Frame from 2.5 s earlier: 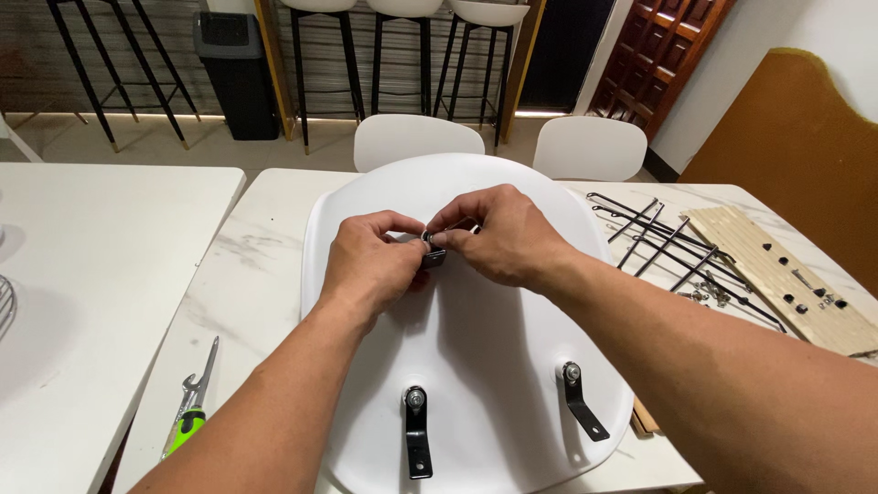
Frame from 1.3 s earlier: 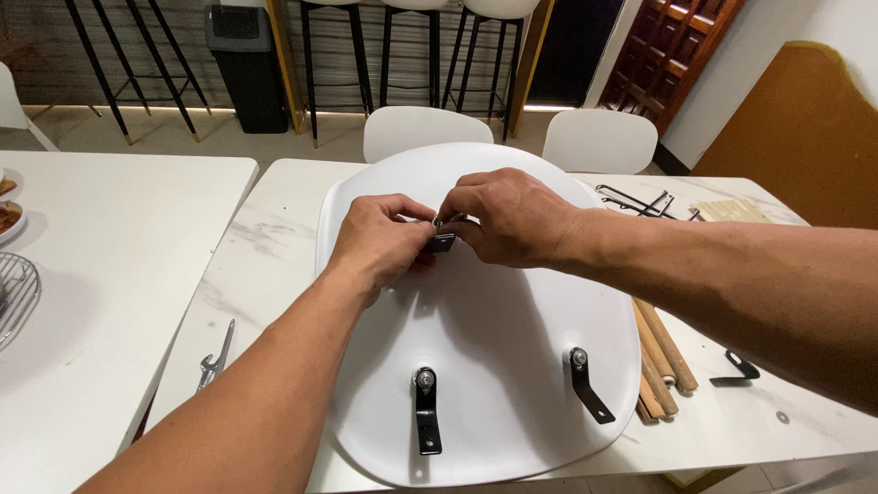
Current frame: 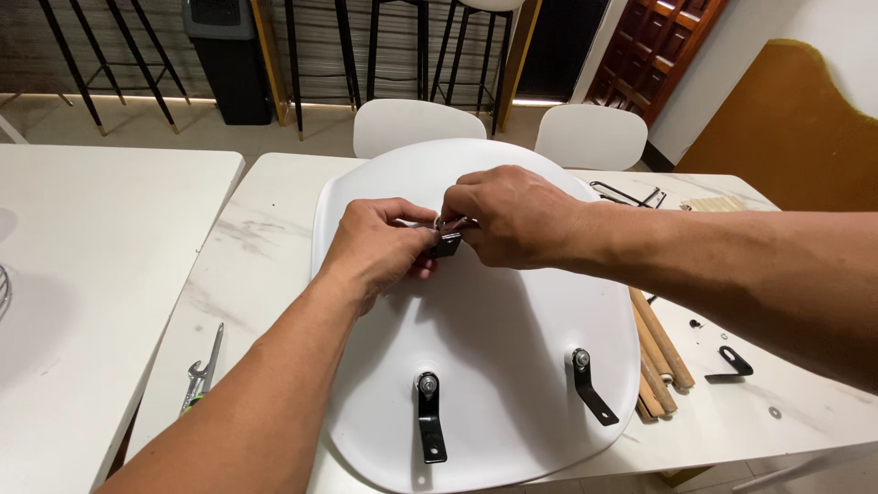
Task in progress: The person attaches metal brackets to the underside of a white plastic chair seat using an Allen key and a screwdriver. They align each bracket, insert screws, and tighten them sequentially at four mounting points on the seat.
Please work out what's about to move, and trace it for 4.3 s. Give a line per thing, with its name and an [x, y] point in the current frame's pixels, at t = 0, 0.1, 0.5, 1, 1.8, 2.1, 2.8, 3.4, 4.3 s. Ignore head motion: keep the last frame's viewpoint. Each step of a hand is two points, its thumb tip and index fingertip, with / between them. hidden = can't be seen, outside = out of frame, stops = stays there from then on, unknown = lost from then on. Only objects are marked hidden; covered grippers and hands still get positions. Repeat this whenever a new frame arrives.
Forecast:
silver Allen key: [456, 224] [455, 225] [457, 222] [450, 231] [469, 214] [459, 222] [488, 184] [485, 208] [471, 198]
right hand: [464, 237]/[459, 225] [465, 235]/[456, 222] [460, 232]/[451, 222] [475, 233]/[442, 232] [457, 228]/[458, 213] [460, 232]/[452, 224] [474, 205]/[466, 192] [494, 214]/[493, 224] [477, 198]/[482, 189]

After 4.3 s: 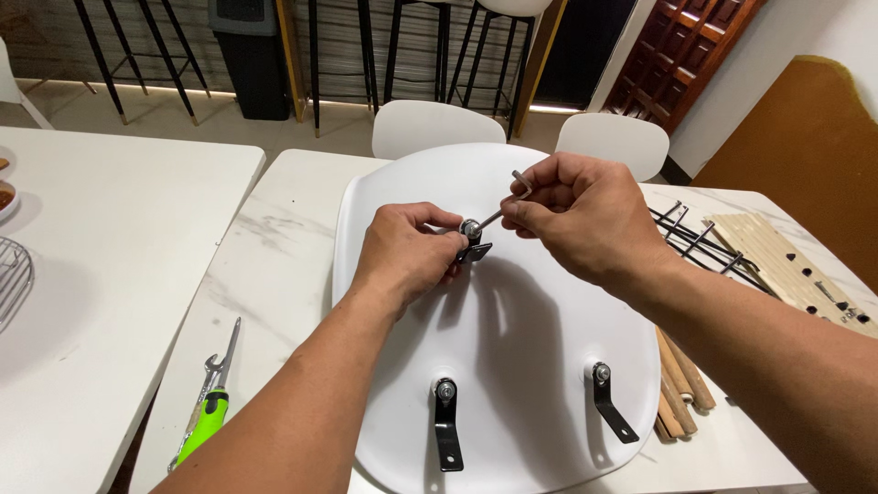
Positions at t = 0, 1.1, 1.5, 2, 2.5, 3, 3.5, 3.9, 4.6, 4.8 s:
silver Allen key: [505, 207] [494, 225] [488, 218] [494, 208] [497, 209] [497, 210] [490, 226] [490, 225] [484, 232] [488, 224]
right hand: [512, 207]/[516, 198] [515, 224]/[474, 220] [499, 236]/[471, 206] [473, 188]/[484, 179] [494, 201]/[488, 177] [498, 208]/[496, 188] [494, 226]/[540, 222] [494, 211]/[528, 260] [492, 219]/[484, 230] [482, 236]/[478, 218]

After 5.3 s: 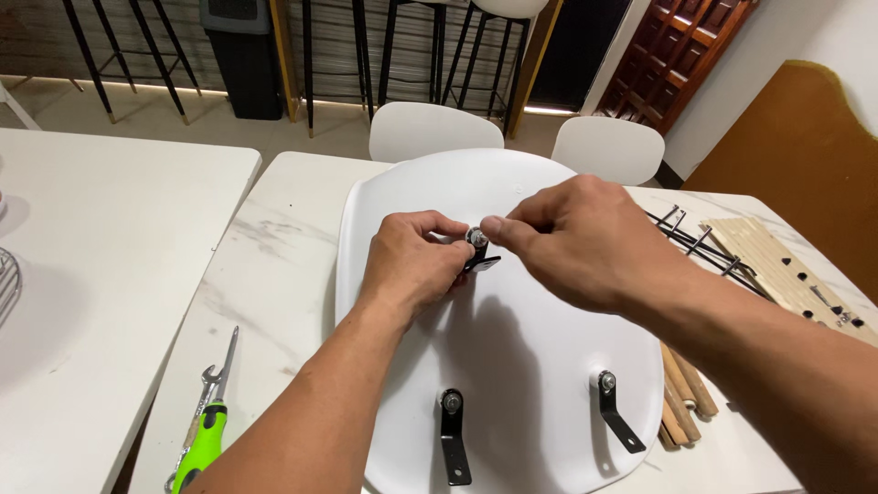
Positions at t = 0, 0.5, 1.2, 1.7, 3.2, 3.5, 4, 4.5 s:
silver Allen key: [495, 235] [496, 233] [501, 232] [508, 228] [504, 246] [514, 236] [504, 245] [503, 249]
right hand: [491, 232]/[505, 246] [509, 219]/[501, 227] [504, 240]/[493, 225] [519, 186]/[513, 197] [510, 227]/[522, 259] [539, 213]/[527, 219] [535, 243]/[532, 239] [521, 238]/[518, 232]

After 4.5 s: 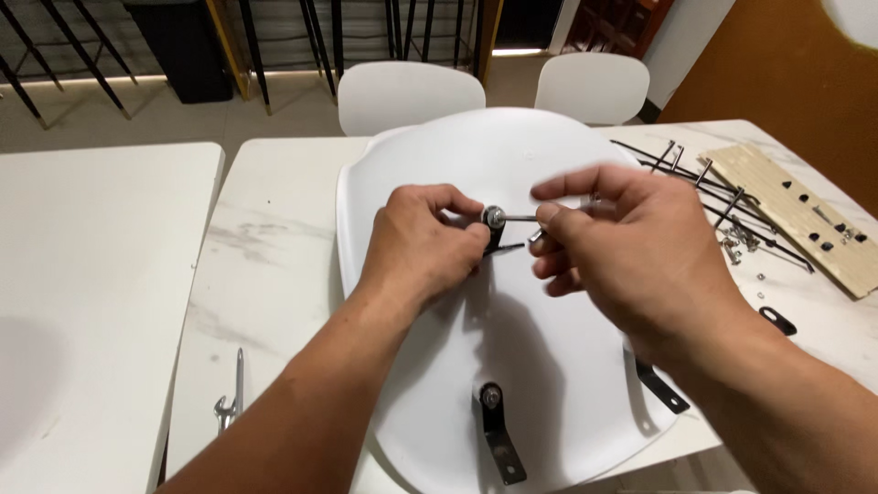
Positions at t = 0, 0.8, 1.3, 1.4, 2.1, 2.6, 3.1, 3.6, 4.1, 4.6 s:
silver Allen key: [527, 220] [537, 209] [525, 215] [525, 209] [509, 218] [539, 204] [523, 219] [522, 214] [508, 213] [540, 212]
right hand: [549, 205]/[541, 197] [568, 171]/[558, 194] [552, 219]/[547, 234] [553, 216]/[560, 240] [512, 230]/[516, 228] [577, 177]/[567, 185] [544, 232]/[546, 210] [540, 205]/[524, 205] [532, 220]/[525, 218] [586, 200]/[571, 203]

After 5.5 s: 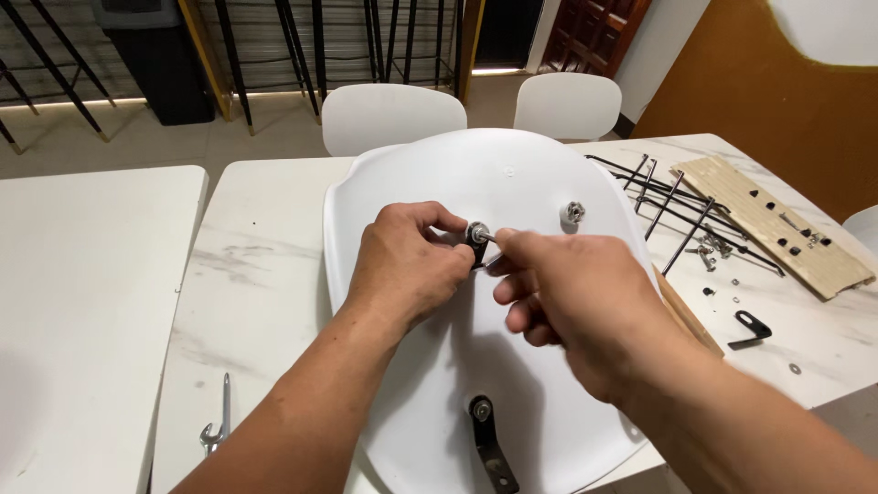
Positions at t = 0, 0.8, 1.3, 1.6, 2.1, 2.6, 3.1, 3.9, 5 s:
silver Allen key: [491, 237] [500, 233] [507, 235] [499, 236] [500, 230] [498, 236] [497, 235] [502, 233] [651, 273]
left hand: [464, 251]/[466, 239] [463, 257]/[467, 242] [463, 253]/[467, 240] [462, 257]/[469, 243] [463, 254]/[469, 239] [462, 258]/[470, 243] [470, 255]/[471, 239] [467, 256]/[467, 237] [480, 278]/[489, 246]
right hand: [509, 237]/[501, 266] [508, 215]/[539, 237] [538, 220]/[530, 247] [522, 243]/[557, 252] [516, 233]/[543, 259] [515, 233]/[520, 309] [497, 226]/[536, 277] [513, 243]/[531, 279] [701, 281]/[664, 263]

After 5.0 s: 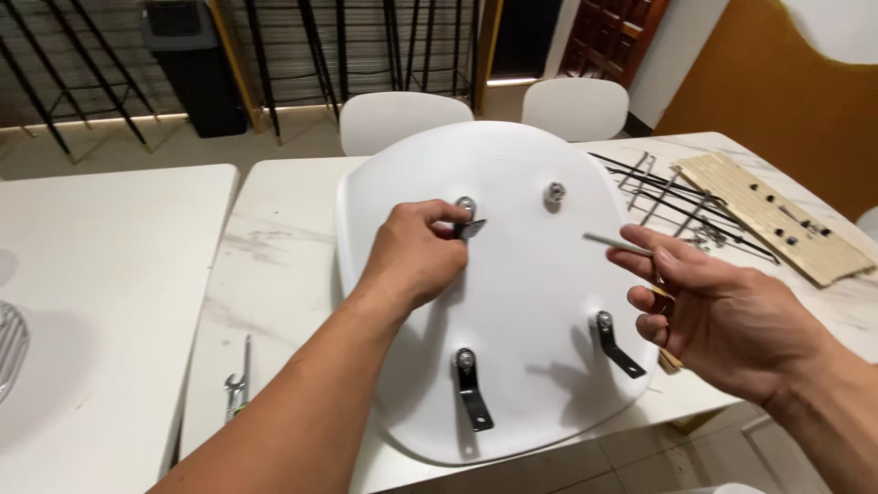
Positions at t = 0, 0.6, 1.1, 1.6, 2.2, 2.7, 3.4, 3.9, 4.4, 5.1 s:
silver Allen key: [616, 243] [722, 298] [780, 301] [772, 317] [759, 340] hidden hidden hidden [718, 225] [697, 213]
black L-shaped metal bracket: [469, 225] [447, 227] stops
black L-shaped metal bracket: hidden hidden [754, 310] [767, 297] [778, 278] [741, 294] [726, 263] [685, 231] [709, 231] [709, 213]
small dark screw: [696, 277] [696, 277] [696, 277] [696, 277] [696, 277] [696, 277] hidden hidden [654, 250] [639, 237]
left hand: [459, 245]/[469, 219] [492, 205]/[470, 191] [724, 273]/[713, 274] [754, 292]/[740, 292] [754, 275]/[751, 298] [689, 290]/[691, 292] [667, 264]/[653, 264] [628, 232]/[619, 236] [640, 226]/[634, 230] [640, 215]/[636, 219]
right hand: [655, 246]/[630, 236] [726, 289]/[723, 297] [750, 320]/[742, 306] [740, 319]/[732, 319] [737, 316]/[720, 314] [731, 303]/[725, 301] [698, 277]/[696, 275] [698, 241]/[686, 240] [669, 244]/[656, 246] [656, 235]/[641, 233]

